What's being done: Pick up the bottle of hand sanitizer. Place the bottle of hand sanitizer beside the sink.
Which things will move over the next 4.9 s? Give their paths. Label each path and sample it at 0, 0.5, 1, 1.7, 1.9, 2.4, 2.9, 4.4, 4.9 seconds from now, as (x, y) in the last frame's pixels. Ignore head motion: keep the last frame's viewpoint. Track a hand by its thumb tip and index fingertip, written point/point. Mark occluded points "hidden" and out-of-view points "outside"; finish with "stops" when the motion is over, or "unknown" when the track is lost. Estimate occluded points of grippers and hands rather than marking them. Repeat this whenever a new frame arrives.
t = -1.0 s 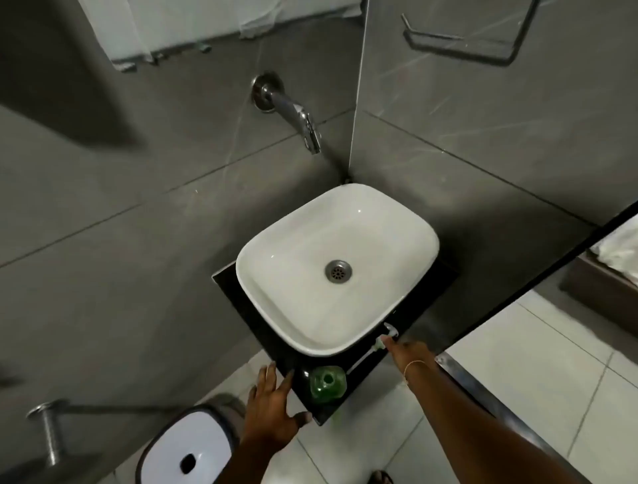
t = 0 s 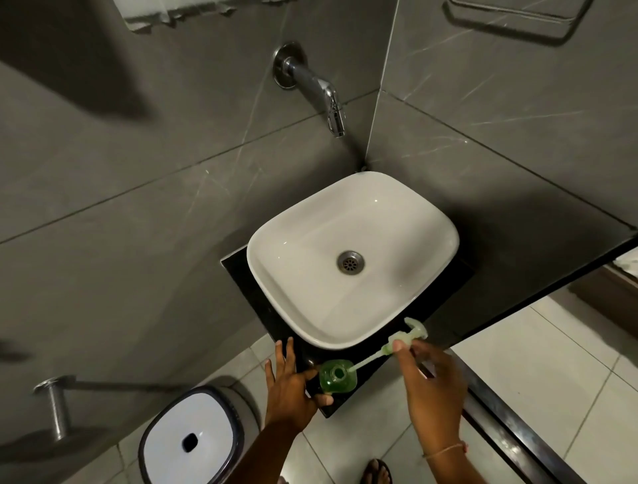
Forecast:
white pump top with tube: (399, 340) (337, 367) (337, 368) (338, 367) (339, 367) (342, 371) (340, 376) (337, 373) (336, 372)
left hand: (332, 398)/(324, 366) (330, 398)/(323, 370) (329, 397)/(323, 368) (330, 397)/(320, 370) stops
right hand: (396, 344)/(400, 353) (335, 379)/(346, 365) (328, 386)/(347, 375) (328, 384)/(339, 365) (321, 385)/(347, 378) (317, 383)/(344, 372) (318, 387)/(339, 368) (331, 383)/(333, 360) (325, 383)/(336, 367)

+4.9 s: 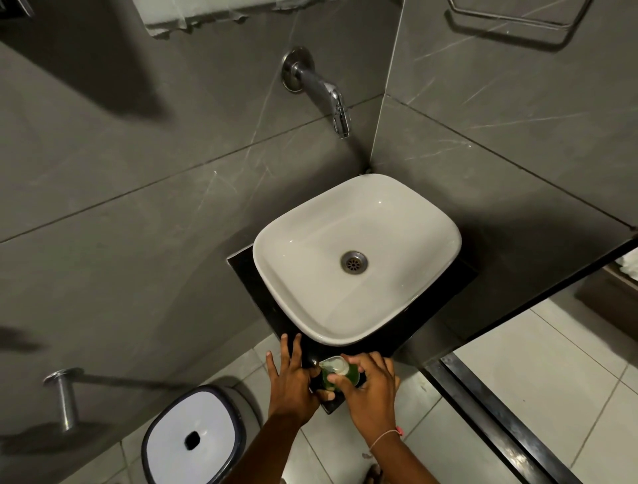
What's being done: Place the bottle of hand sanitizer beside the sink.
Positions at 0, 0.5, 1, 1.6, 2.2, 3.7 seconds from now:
right hand: (328, 377)/(338, 361) (334, 380)/(340, 363) (328, 378)/(341, 363) (325, 379)/(344, 366) (328, 382)/(335, 354) (347, 365)/(340, 354)

